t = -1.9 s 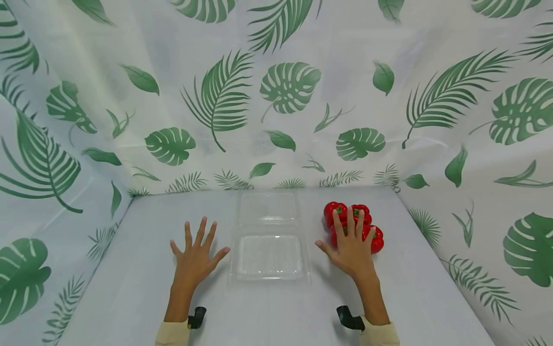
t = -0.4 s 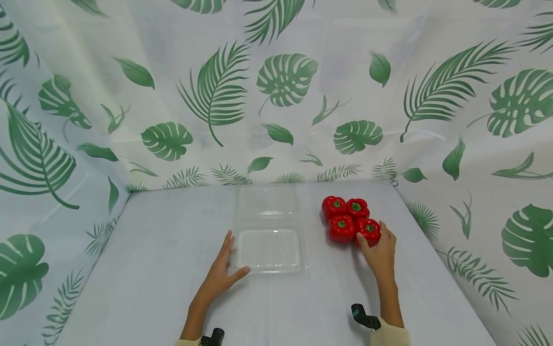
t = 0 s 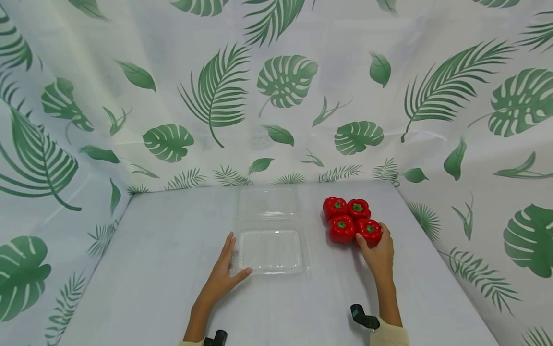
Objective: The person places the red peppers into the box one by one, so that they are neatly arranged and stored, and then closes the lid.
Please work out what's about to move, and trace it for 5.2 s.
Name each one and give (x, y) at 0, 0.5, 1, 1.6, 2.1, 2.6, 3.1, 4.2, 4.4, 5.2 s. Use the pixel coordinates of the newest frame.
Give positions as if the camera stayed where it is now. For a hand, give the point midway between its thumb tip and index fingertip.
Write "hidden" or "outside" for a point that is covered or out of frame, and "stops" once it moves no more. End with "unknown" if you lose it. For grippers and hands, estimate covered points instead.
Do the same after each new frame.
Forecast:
red bell pepper: (369, 233) (372, 234) (376, 235) (384, 231) (374, 225) (333, 222) (300, 226) (269, 235) (266, 235) (256, 233)
right hand: (378, 230) (382, 231) (387, 232) (394, 229) (380, 218) (337, 220) (309, 229) (278, 232) (275, 231) (265, 230)

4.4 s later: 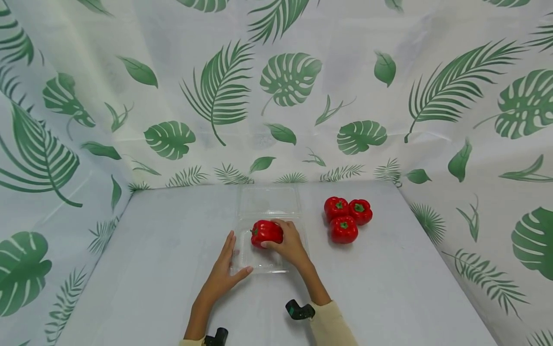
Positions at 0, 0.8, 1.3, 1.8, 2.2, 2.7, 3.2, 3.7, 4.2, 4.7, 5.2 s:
red bell pepper: (267, 235) (257, 233) stops
right hand: (276, 230) (266, 229) (264, 229) (268, 231) (268, 231) (268, 231) (268, 232) (269, 231) (280, 224) (313, 205) (352, 211)

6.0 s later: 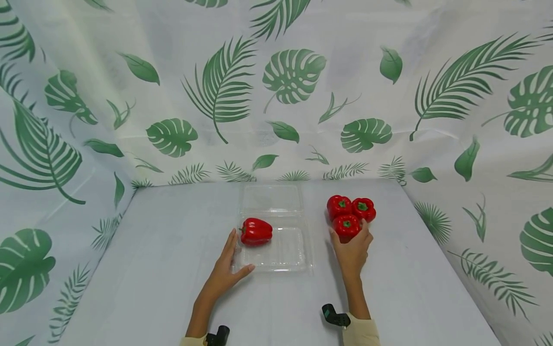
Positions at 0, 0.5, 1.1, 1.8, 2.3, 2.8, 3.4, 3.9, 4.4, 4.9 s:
red bell pepper: (347, 227) (346, 227) (350, 227) (341, 227) (329, 226) (318, 223) (302, 220) (296, 221) (291, 224) (290, 228)
right hand: (355, 225) (354, 228) (357, 229) (349, 229) (336, 225) (327, 222) (313, 221) (307, 222) (301, 224) (299, 229)

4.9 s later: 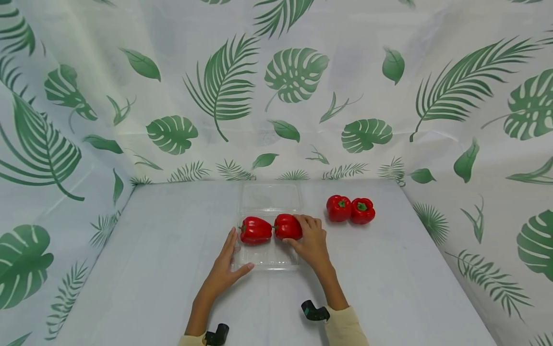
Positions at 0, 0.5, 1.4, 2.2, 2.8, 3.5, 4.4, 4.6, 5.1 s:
right hand: (298, 228) (298, 230) (298, 230) (299, 230) (299, 229) (324, 218) (377, 213) (379, 212) (375, 210)

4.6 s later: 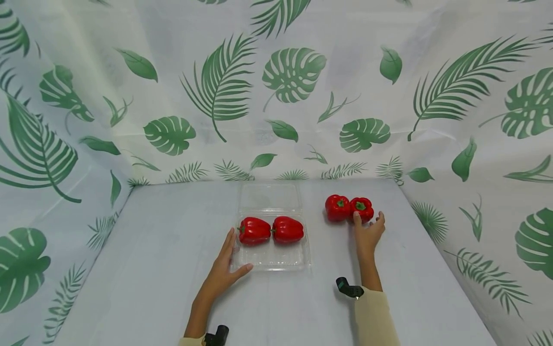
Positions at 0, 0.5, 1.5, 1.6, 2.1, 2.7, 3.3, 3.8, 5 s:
red bell pepper: (361, 210) (361, 209) (365, 220) (364, 221) (367, 225) (358, 227) (355, 230) (345, 227) (293, 234)
right hand: (378, 211) (373, 209) (379, 219) (378, 220) (380, 222) (373, 220) (367, 223) (353, 225) (304, 233)

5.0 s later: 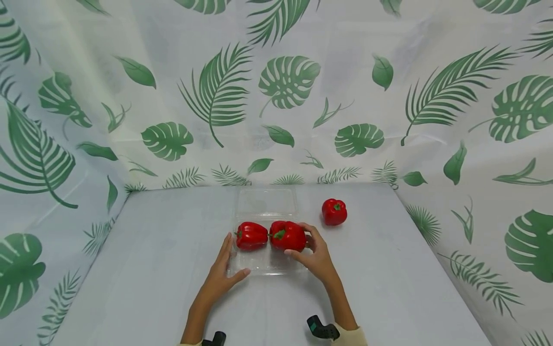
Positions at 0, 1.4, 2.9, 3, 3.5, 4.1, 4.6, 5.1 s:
red bell pepper: (289, 237) (255, 255) stops
right hand: (301, 236) (264, 252) (266, 254) stops

